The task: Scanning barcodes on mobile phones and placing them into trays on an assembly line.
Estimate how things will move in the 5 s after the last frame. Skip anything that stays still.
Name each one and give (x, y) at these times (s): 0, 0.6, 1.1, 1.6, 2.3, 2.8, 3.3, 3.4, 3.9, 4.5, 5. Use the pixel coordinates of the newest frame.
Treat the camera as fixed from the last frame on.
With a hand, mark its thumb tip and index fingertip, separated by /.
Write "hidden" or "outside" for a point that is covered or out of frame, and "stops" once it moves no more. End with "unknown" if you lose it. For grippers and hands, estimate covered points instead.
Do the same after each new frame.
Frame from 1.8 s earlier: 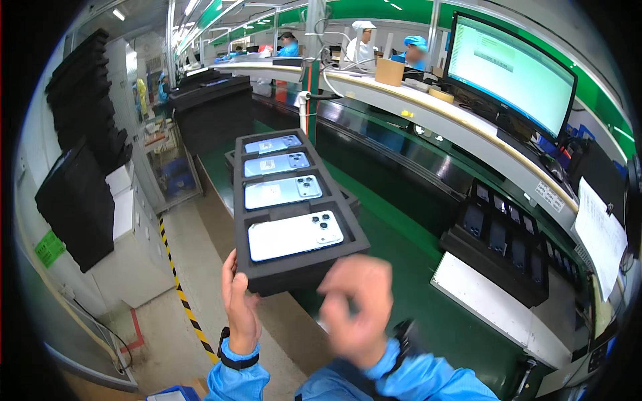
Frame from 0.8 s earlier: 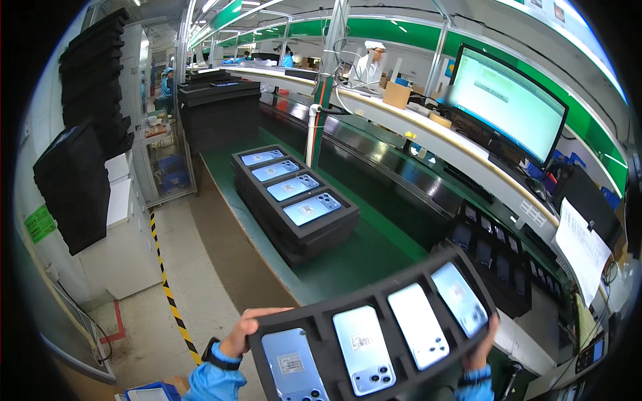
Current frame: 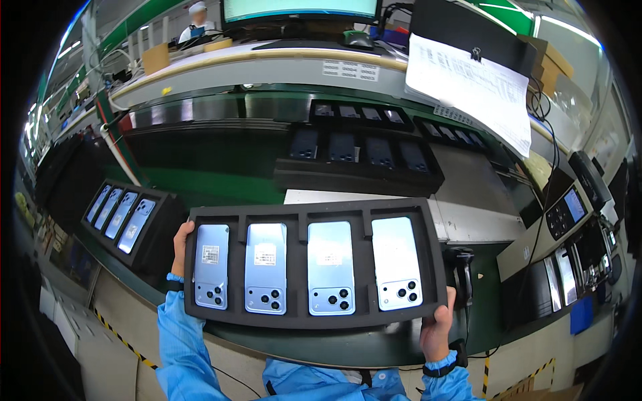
black handheld barcode scanner: (462, 271) (466, 264) (427, 262) (433, 276) (461, 269) (457, 266) (457, 267) (456, 264) (457, 266) (455, 270) (455, 270)
left hand: (193, 222)/(211, 217) (298, 199)/(307, 179) (398, 237)/(410, 224) (404, 246)/(413, 228) (407, 240)/(409, 226) (400, 240)/(408, 216) (402, 241)/(409, 218) (402, 240)/(409, 217) (409, 240)/(414, 219) stops
right hand: (445, 308)/(437, 284) (462, 275)/(479, 259) (423, 285)/(431, 244) (430, 288)/(436, 254) (451, 278)/(465, 255) (448, 276)/(463, 257) (448, 276)/(463, 257) (448, 276)/(463, 257) (452, 277)/(467, 256) (555, 259)/(558, 256) (568, 250)/(563, 246)

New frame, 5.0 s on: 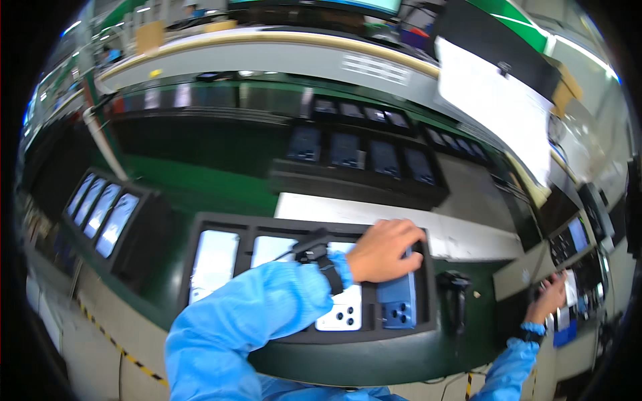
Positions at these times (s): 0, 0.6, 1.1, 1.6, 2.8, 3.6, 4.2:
black handheld barcode scanner: (455, 293) (455, 293) (455, 293) (450, 290) (448, 291) (390, 300) (467, 286)
white printed label: (570, 288) (486, 272) (453, 285) (413, 298) stops
stack of black foam trays with phones: (361, 165) (361, 165) (361, 165) (347, 168) (421, 156) stops
left hand: (414, 258)/(418, 240) (408, 256)/(410, 238) (401, 263)/(408, 240) (268, 149)/(260, 164) (361, 145)/(354, 140) (342, 253)/(348, 241) (353, 264)/(352, 244)
right hand: (563, 274)/(558, 269) (481, 297)/(473, 302) (462, 292)/(468, 293) (439, 312)/(447, 304) (437, 318)/(447, 306) (385, 326)/(375, 314) (456, 306)/(458, 297)

